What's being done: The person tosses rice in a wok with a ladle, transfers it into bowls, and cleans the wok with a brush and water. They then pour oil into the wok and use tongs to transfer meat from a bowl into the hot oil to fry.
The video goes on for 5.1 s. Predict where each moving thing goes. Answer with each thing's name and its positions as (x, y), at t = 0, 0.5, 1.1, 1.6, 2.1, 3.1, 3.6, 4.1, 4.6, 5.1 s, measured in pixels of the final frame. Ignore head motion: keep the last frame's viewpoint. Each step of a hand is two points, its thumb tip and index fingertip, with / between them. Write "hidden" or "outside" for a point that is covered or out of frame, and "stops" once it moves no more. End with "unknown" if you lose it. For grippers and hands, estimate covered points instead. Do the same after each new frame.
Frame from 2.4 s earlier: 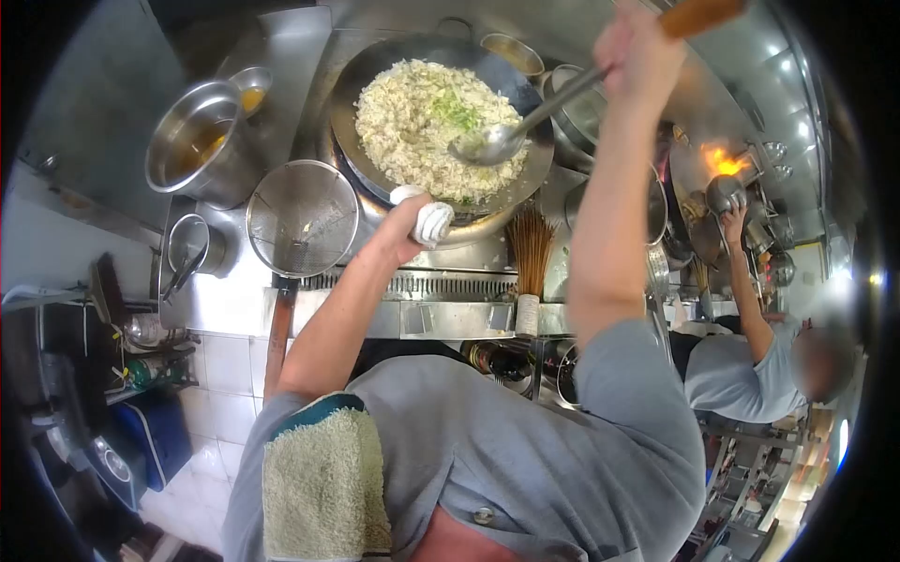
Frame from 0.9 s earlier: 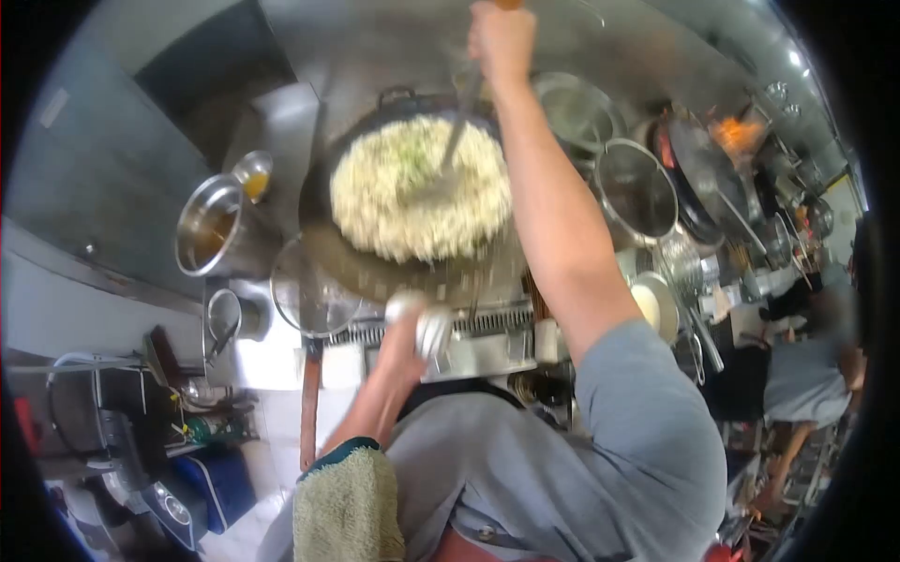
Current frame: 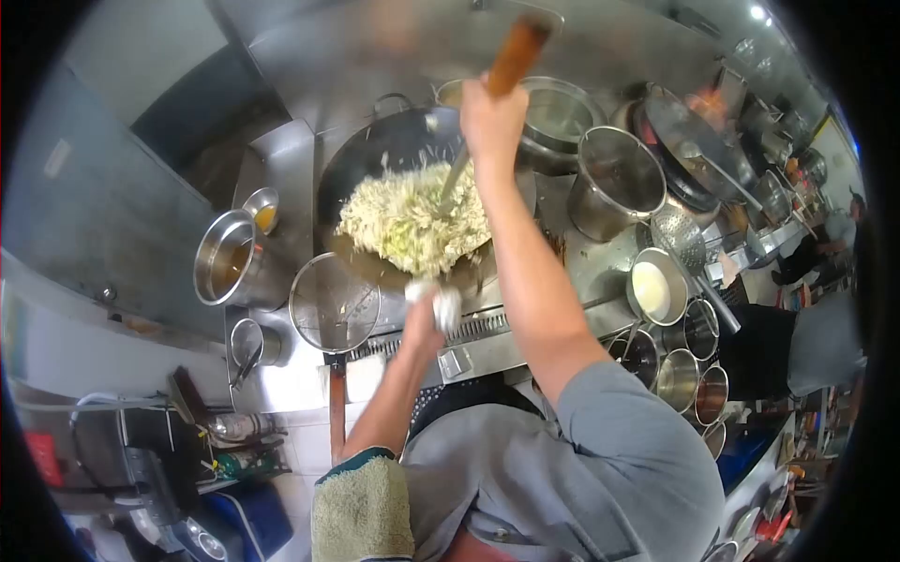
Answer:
large black wok: (419, 200) (420, 235) (403, 191) (405, 185) (398, 188) (410, 182) (419, 235) (410, 212) (402, 190) (398, 193)
long metal ladle with wooden handle: (475, 133) (478, 115) (424, 75) (432, 83) (383, 131) (435, 127) (477, 102) (458, 121) (444, 135) (398, 114)
folded white cloth: (440, 305) (431, 367) (422, 270) (423, 271) (425, 273) (430, 272) (453, 379) (436, 322) (420, 270) (420, 271)
left hand: (431, 284)/(437, 283) (424, 335)/(429, 327) (414, 251)/(422, 253) (417, 252)/(428, 254) (415, 253)/(425, 255) (422, 259)/(428, 257) (441, 336)/(444, 331) unknown
right hand: (473, 76)/(474, 93) (482, 27)/(496, 48) outside (420, 6)/(434, 18) (366, 77)/(378, 92) (417, 49)/(432, 64) (467, 29)/(479, 43) unknown

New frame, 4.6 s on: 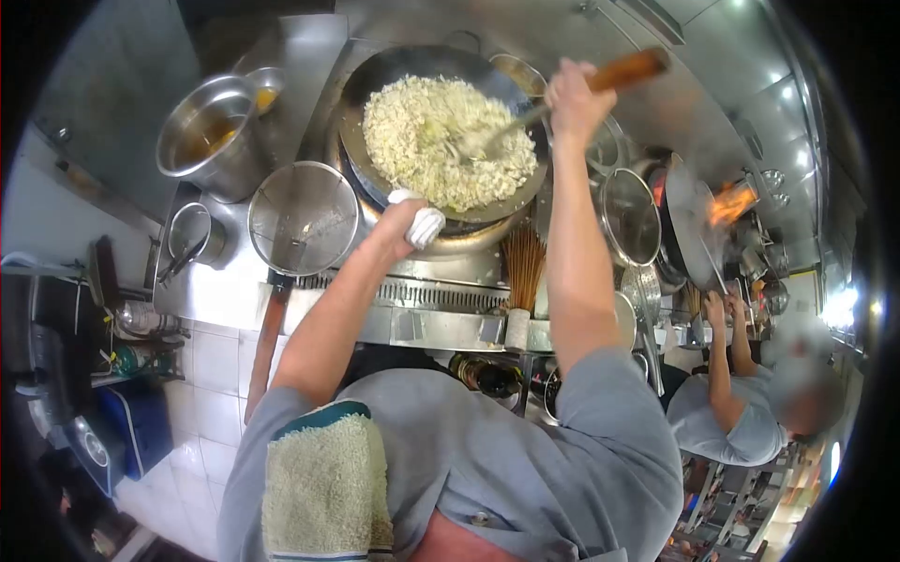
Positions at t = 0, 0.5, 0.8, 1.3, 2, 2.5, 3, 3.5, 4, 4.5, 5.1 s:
large black wok: (443, 133) (436, 134) (435, 132) (435, 130) (446, 149) (462, 165) (451, 173) (454, 173) (445, 141) (444, 132) (440, 131)
long metal ladle with wooden handle: (541, 111) (501, 63) (523, 105) (553, 131) (534, 88) (613, 165) (596, 134) (621, 175) (645, 57) (537, 89) (518, 88)
folded white cloth: (423, 222) (421, 223) (424, 223) (422, 223) (436, 260) (427, 277) (423, 310) (423, 297) (419, 223) stops
left hand: (427, 198)/(427, 203) (426, 201)/(430, 205) (426, 203)/(433, 207) (427, 200)/(431, 204) (433, 229)/(439, 230) (425, 264)/(433, 265) (427, 273)/(430, 270) (426, 270)/(430, 268) (419, 200)/(426, 207) stops
right hand: (576, 46)/(584, 65) outside (552, 24)/(559, 46) (576, 58)/(588, 86) (578, 38)/(575, 47) (648, 98)/(650, 117) (636, 92)/(635, 110) (666, 123)/(664, 142) (754, 24)/(757, 45) (568, 40)/(578, 58) (554, 18)/(559, 31)

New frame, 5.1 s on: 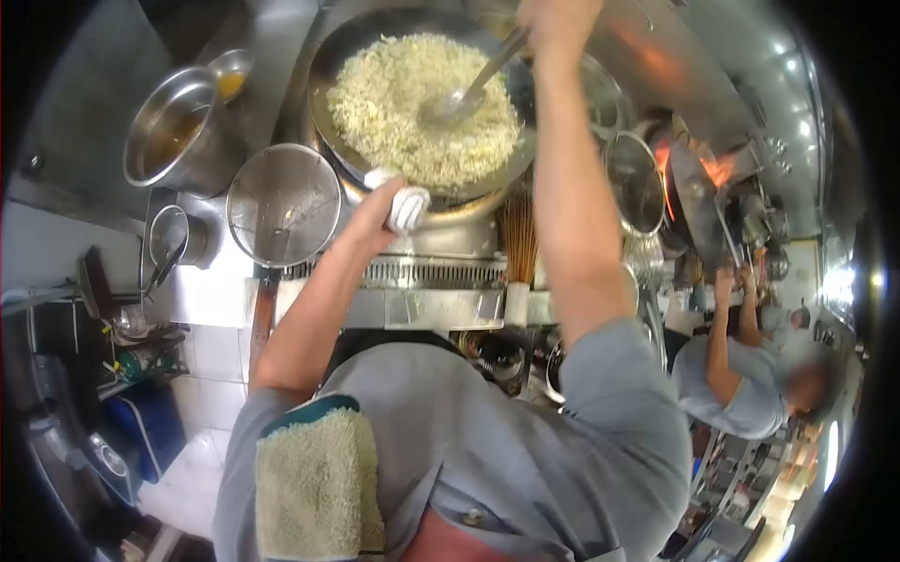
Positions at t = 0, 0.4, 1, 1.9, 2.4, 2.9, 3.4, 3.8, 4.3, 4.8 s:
large black wok: (422, 101) (419, 103) (421, 100) (429, 103) (426, 101) (427, 100) (447, 112) (445, 124) (452, 149) (447, 122)
long metal ladle with wooden handle: (509, 52) (566, 58) (513, 35) (524, 42) (536, 70) (513, 32) (568, 103) (598, 123) (642, 154) (610, 167)
folded white cloth: (405, 205) (407, 205) (407, 207) (404, 205) (405, 206) (403, 206) (429, 224) (426, 242) (406, 287) (419, 240)
left hand: (401, 178)/(409, 183) (406, 178)/(413, 184) (404, 179)/(414, 186) (400, 178)/(411, 185) (401, 177)/(413, 187) (404, 183)/(412, 188) (423, 211)/(435, 213) (420, 225)/(426, 230) (410, 249)/(419, 248) (409, 223)/(418, 227)
right hand: outside outside outside outside (574, 24)/(586, 52) outside (606, 34)/(606, 53) (633, 78)/(627, 97) (694, 102)/(689, 131) (666, 137)/(664, 162)

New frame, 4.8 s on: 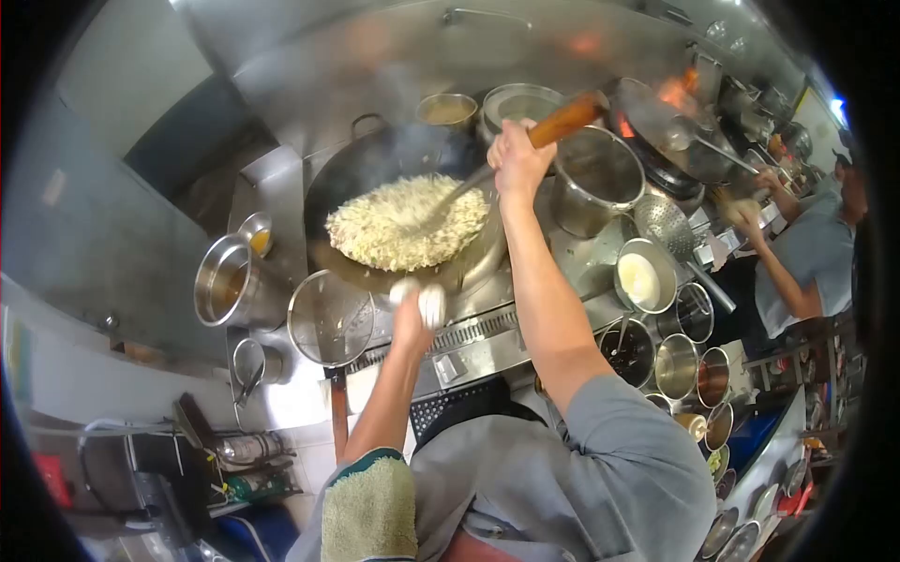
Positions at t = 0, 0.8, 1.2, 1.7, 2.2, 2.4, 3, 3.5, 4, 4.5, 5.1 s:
long metal ladle with wooden handle: (485, 171) (502, 261) (476, 248) (465, 232) (469, 241) (463, 232) (503, 261) (488, 272) (500, 299) (458, 252) (466, 231)
folded white cloth: (427, 302) (410, 282) (418, 277) (418, 279) (417, 280) (416, 280) (412, 277) (440, 315) (426, 302) (408, 279) (406, 283)
left hand: (413, 293)/(423, 293) (396, 261)/(411, 262) (403, 257)/(419, 257) (407, 260)/(417, 261) (404, 261)/(416, 263) (407, 262)/(414, 264) (409, 258)/(416, 259) (427, 296)/(435, 295) (417, 296)/(424, 294) (399, 260)/(405, 261) (399, 261)/(408, 265)
right hand: (509, 118)/(522, 135) (541, 272)/(517, 273) (507, 285)/(501, 246) (501, 268)/(489, 242) (508, 268)/(497, 273) (509, 261)/(498, 264) (537, 299)/(529, 303) (523, 315)/(515, 320) (544, 346)/(540, 355) (501, 263)/(495, 260) (500, 255)/(487, 259)

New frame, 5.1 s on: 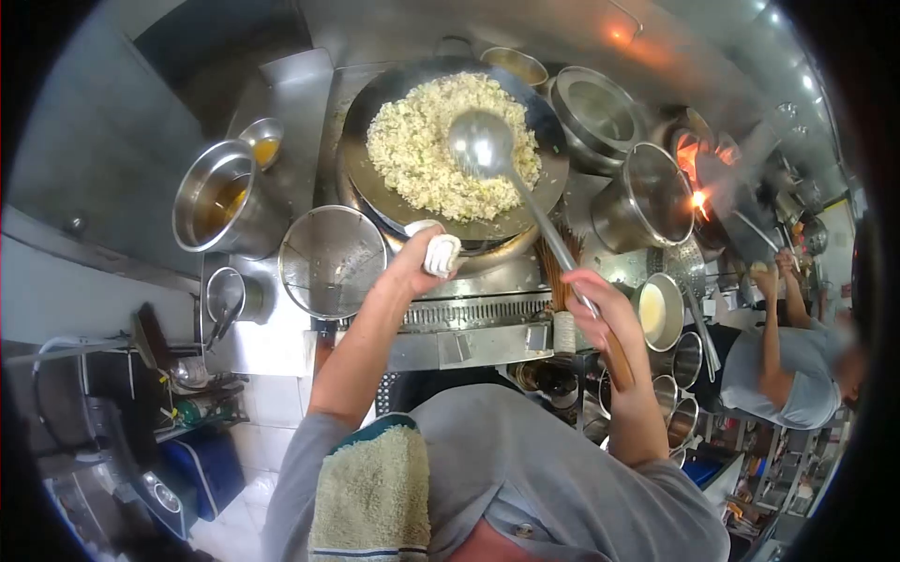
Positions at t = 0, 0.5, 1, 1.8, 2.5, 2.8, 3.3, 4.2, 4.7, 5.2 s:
large black wok: (454, 149) (462, 147) (466, 152) (479, 187) (482, 179) (477, 189) (467, 214) (458, 194) (471, 211) (481, 212)
long metal ladle with wooden handle: (548, 232) (518, 203) (563, 249) (598, 314) (572, 332) (556, 313) (563, 307) (499, 326) (538, 313) (556, 307)
folded white cloth: (440, 253) (438, 252) (439, 250) (457, 314) (454, 286) (454, 286) (454, 361) (391, 298) (426, 346) (414, 354)
left hand: (439, 225)/(447, 232) (434, 225)/(447, 233) (439, 224)/(447, 232) (457, 270)/(464, 271) (451, 272)/(460, 274) (451, 282)/(459, 284) (449, 323)/(457, 318) (396, 280)/(403, 282) (435, 329)/(440, 328) (421, 341)/(426, 327)
right hand: (578, 274)/(561, 272) (538, 257)/(521, 253) (583, 284)/(565, 283) (612, 362)/(596, 366) (594, 384)/(580, 388) (584, 382)/(570, 382) (583, 397)/(589, 353) (520, 362)/(515, 348) (556, 364)/(544, 346) (567, 358)/(554, 331)

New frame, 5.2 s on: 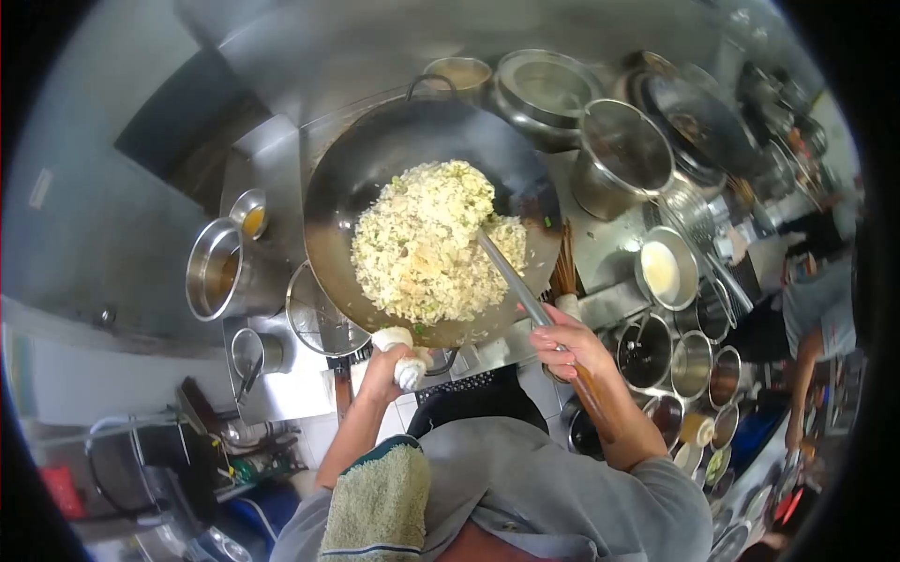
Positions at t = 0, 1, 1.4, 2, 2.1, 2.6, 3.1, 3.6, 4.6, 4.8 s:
large black wok: (432, 221) (482, 361) (482, 360) (483, 368) (481, 371) (517, 436) (450, 500) (391, 461) (425, 538) (416, 549)
long metal ladle with wooden handle: (517, 285) (333, 494) outside outside outside outside outside (319, 546) outside outside
folded white cloth: (406, 367) (344, 315) (343, 319) (320, 337) (316, 338) (353, 424) (287, 444) (294, 444) (283, 477) (267, 484)
left hand: (409, 354)/(413, 340) (357, 315)/(366, 322) (360, 317)/(360, 321) (336, 335)/(347, 337) (332, 339)/(345, 340) (347, 404)/(360, 414) (298, 444)/(313, 450) (311, 438)/(311, 443) (301, 483)/(312, 486) (286, 493)/(302, 494)
right hand: (542, 332)/(526, 310) (297, 491)/(333, 485) outside outside outside outside outside (309, 560)/(323, 545) outside outside

